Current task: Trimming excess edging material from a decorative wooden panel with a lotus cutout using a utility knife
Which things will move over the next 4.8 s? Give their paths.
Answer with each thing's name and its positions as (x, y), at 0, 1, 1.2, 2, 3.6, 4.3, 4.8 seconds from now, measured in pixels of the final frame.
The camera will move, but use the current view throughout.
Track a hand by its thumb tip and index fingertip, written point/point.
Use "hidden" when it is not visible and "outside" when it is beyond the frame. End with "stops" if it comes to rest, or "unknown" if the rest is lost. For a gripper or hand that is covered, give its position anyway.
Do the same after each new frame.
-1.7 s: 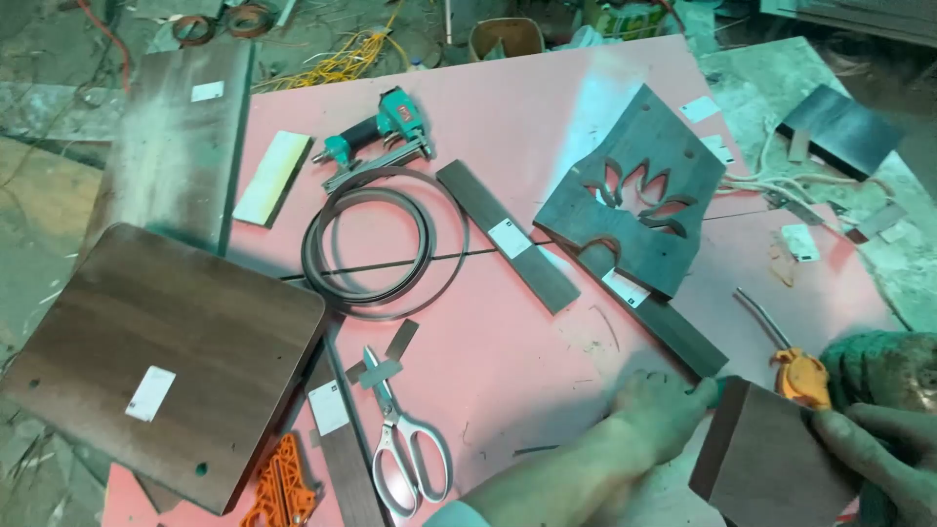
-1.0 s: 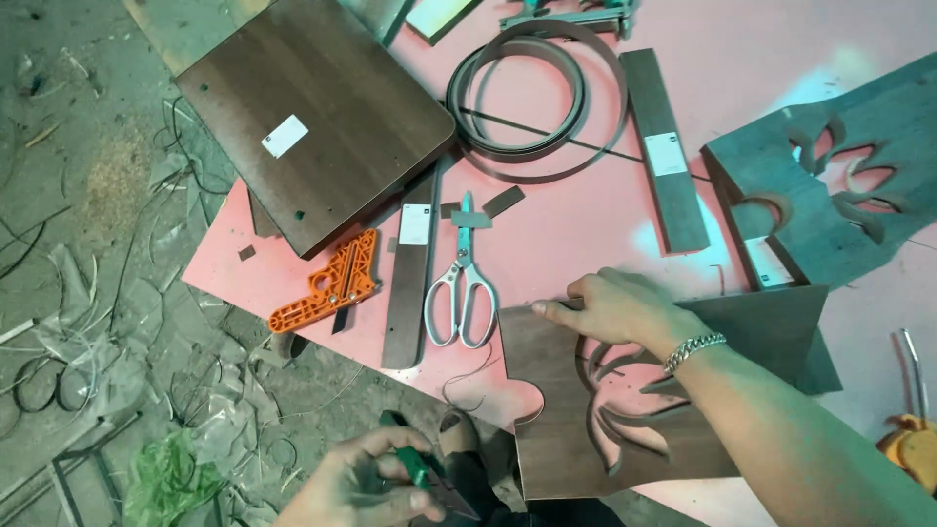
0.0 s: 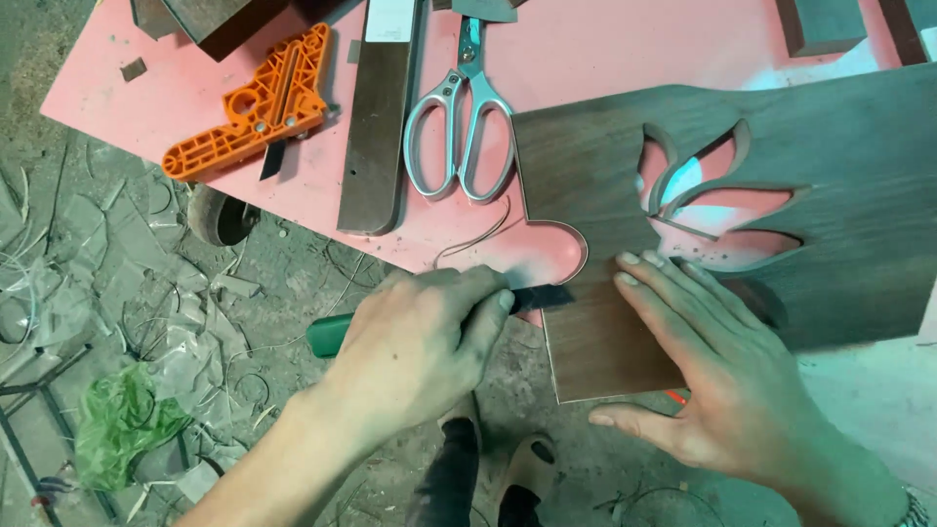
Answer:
dark wooden panel with lotus cutout: (739, 227) (717, 240) (716, 239) (724, 239) (728, 232) (726, 231) (717, 228)
green utility knife: (432, 318) (443, 335) (445, 339) (453, 401) (464, 442) (470, 349) (445, 344)
left hand: (503, 299)/(494, 309) (520, 319)/(507, 315) (521, 332)/(522, 303) (526, 389)/(521, 372) (462, 417)/(467, 401) (505, 345)/(499, 322) (491, 348)/(516, 306)
right hand: (589, 417)/(620, 278) (617, 406)/(618, 270) (620, 409)/(621, 272) (620, 411)/(617, 281) (624, 402)/(614, 280) (588, 399)/(626, 279) (566, 346)/(552, 257)

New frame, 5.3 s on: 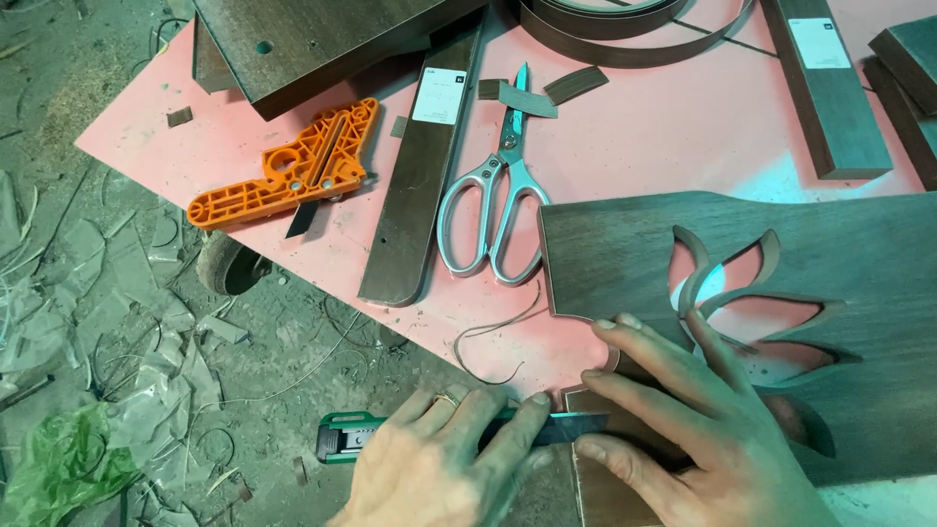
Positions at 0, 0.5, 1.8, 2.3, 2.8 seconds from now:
dark wooden panel with lotus cutout: (769, 344) (769, 343) (769, 337) (824, 355) outside
green utility knife: (461, 432) (463, 421) (501, 482) (555, 499) (373, 421)
left hand: (547, 451)/(538, 395) (548, 437)/(542, 384) (501, 422)/(529, 453) (618, 374)/(633, 485) (478, 406)/(506, 377)
right hand: (594, 449)/(587, 375) (584, 437)/(585, 387) (616, 400)/(620, 406) (839, 451)/(817, 517) outside

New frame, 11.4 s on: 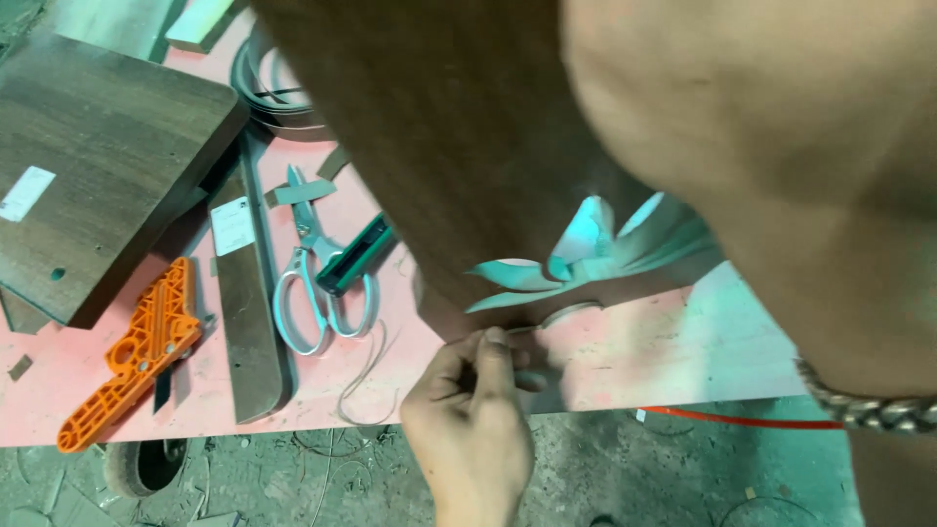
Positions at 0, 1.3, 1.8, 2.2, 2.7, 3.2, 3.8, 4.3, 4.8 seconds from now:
dark wooden panel with lotus cutout: hidden hidden hidden hidden (604, 317) (601, 318) (605, 323) (565, 326) (663, 306)
green utility knife: (356, 255) (356, 255) (150, 364) (305, 386) (406, 444) (416, 445) (343, 430) (361, 416) (378, 404)
left hand: (491, 334)/(520, 348) (385, 262)/(375, 214) (229, 346)/(253, 303) (345, 398)/(377, 352) (418, 454)/(436, 389) (430, 463)/(438, 392) (375, 454)/(365, 395) unknown

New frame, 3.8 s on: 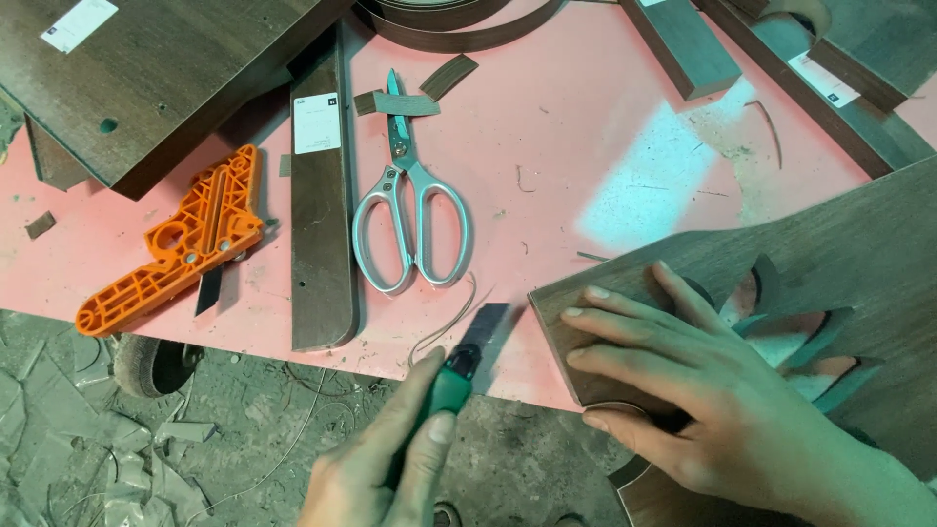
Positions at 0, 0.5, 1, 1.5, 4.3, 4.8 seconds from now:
dark wooden panel with lotus cutout: (798, 348) (760, 342) (778, 338) outside outside hidden
green utility knife: (444, 395) (463, 384) (481, 373) (612, 378) hidden hidden
right hand: (595, 419)/(565, 368) (607, 405)/(604, 422) (751, 450)/(769, 426) outside unknown

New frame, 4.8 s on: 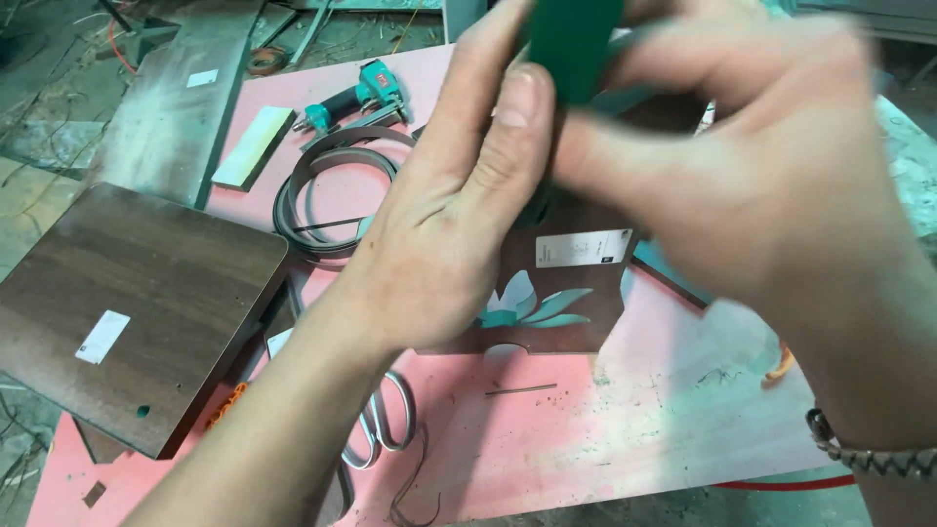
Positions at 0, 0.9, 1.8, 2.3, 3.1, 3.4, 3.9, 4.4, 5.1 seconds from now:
dark wooden panel with lotus cutout: (564, 227) (568, 230) (573, 211) (565, 204) (562, 207) (560, 205) (566, 210) (568, 213) (573, 225)
green utility knife: (564, 59) (617, 367) (599, 343) (597, 344) (596, 342) (596, 344) (599, 343) (600, 348) (594, 351)
left hand: (529, 95)/(549, 17) (584, 248)/(517, 150) (584, 232)/(517, 148) (576, 226)/(508, 148) (578, 224)/(512, 149) (581, 223)/(515, 145) (584, 231)/(518, 151) (585, 236)/(522, 154) (582, 246)/(524, 163)
right hand: (600, 134)/(602, 122) (629, 389)/(622, 360) (612, 362)/(629, 343) (605, 360)/(626, 343) (606, 359)/(632, 345) (611, 359)/(626, 342) (614, 357)/(637, 341) (615, 361)/(640, 348) (630, 369)/(630, 363)

